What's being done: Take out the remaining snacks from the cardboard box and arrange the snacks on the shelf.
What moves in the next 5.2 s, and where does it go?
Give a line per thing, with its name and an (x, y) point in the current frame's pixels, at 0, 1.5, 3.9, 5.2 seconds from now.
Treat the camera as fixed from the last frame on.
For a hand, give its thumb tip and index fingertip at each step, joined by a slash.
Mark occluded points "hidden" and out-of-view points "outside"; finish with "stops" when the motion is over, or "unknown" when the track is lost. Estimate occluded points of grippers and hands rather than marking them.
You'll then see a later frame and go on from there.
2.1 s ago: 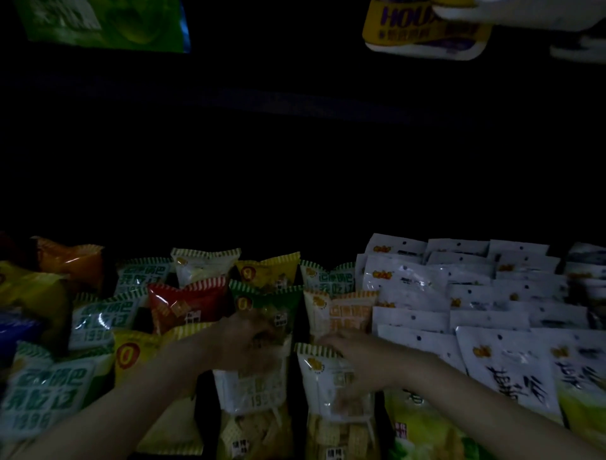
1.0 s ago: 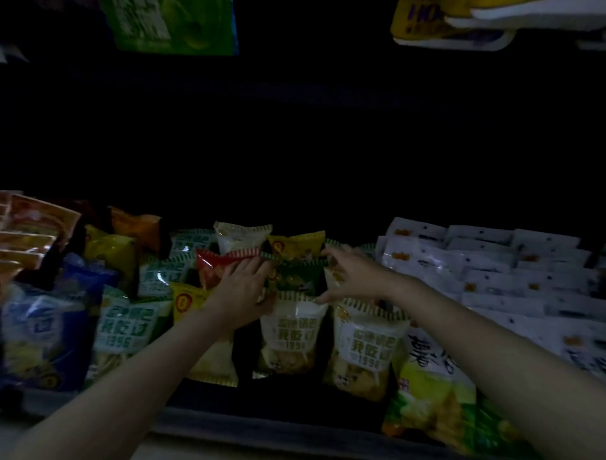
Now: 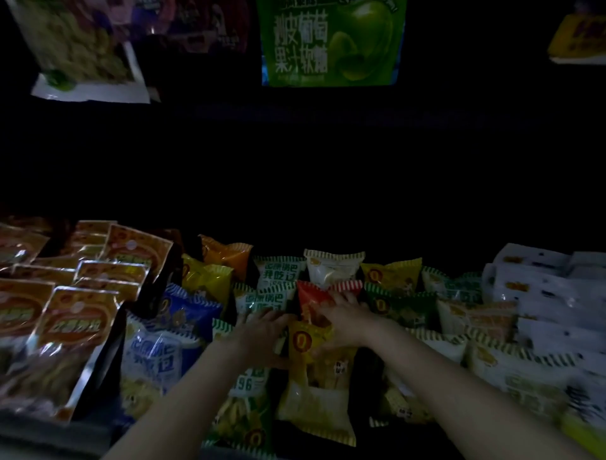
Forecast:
yellow rice cracker bag: (320, 379) (324, 367) (326, 379) (324, 362)
green and white rice cracker bag: (244, 389) (238, 358) (242, 375) (248, 358)
left hand: (295, 364)/(298, 310) (354, 334)/(353, 288) (242, 348)/(253, 319) (211, 296)/(218, 274)
right hand: (312, 354)/(311, 299) (378, 317)/(380, 295) (294, 340)/(305, 293) (270, 281)/(274, 262)

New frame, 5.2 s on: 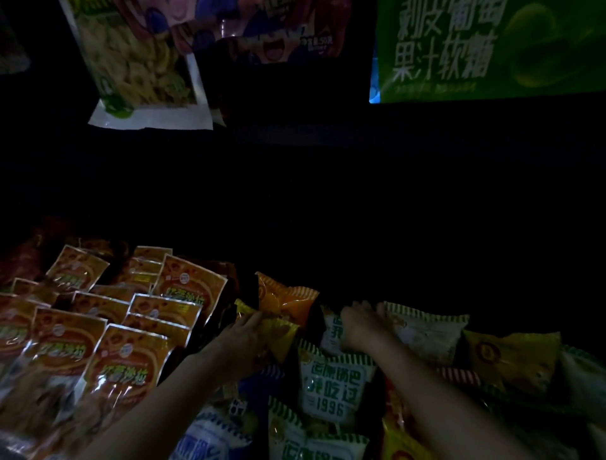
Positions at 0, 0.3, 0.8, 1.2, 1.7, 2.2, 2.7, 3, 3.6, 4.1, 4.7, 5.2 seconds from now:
green and white rice cracker bag: (333, 384) (333, 384) (333, 384) (323, 388) (325, 366) (313, 382) (306, 366) (306, 366) (306, 366) (306, 366) hidden hidden
yellow snack bag: (268, 334) (267, 333) (269, 331) (264, 334) (256, 334) (247, 340) (238, 337) (229, 332) (229, 332) (229, 332) hidden hidden
dark blue snack bag: (248, 394) (248, 394) (248, 394) (248, 394) (248, 394) (225, 389) (251, 375) (250, 378) (261, 374) stops
orange sweet potato snack pouch: (187, 289) (187, 289) (187, 289) (187, 289) (187, 289) (187, 289) (187, 289) (187, 289) (187, 289) (182, 286) (189, 296) (175, 302)
left hand: (267, 356)/(275, 324) (268, 356)/(283, 320) (270, 354)/(286, 320) (267, 356)/(285, 319) (275, 370)/(284, 354) (173, 447)/(234, 367) (195, 439)/(227, 381) (202, 391)/(227, 331) (151, 339)/(157, 301) (140, 344)/(124, 299) (123, 333)/(133, 295) (154, 312)/(163, 279)
right hand: (337, 340)/(341, 312) (344, 344)/(340, 297) (324, 351)/(332, 329) (319, 430)/(324, 348) (321, 360)/(328, 316) (260, 380)/(270, 339) (256, 359)/(264, 314) (260, 326)/(268, 290) (171, 334)/(191, 290) (189, 293)/(204, 272) (200, 298)/(206, 291) (174, 300)/(185, 303)

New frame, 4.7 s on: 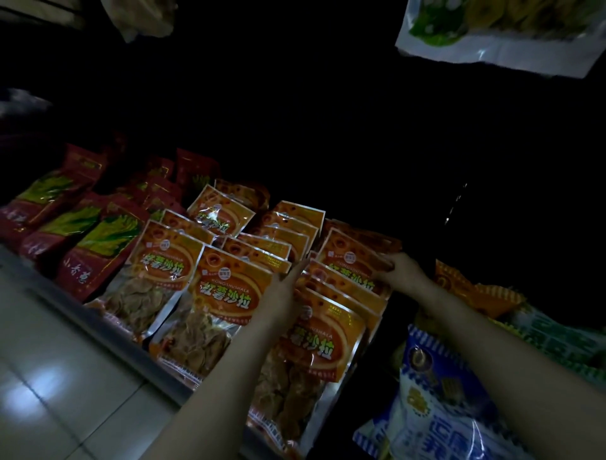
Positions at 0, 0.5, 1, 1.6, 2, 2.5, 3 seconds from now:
orange sweet potato snack pouch: (354, 267) (362, 274) (369, 282) (362, 291) (360, 278) (348, 263) (361, 263)
left hand: (297, 293)/(307, 255) (338, 279)/(343, 245) (334, 260)/(345, 224) (336, 262)/(334, 264) (317, 271)/(322, 257) (325, 263)/(321, 241) (314, 275)/(324, 273)
right hand: (371, 273)/(369, 266) (366, 272)/(371, 277) (374, 270)/(372, 269) (380, 286)/(381, 270) (387, 250)/(383, 252) (361, 251)/(352, 245) (383, 235)/(374, 231)

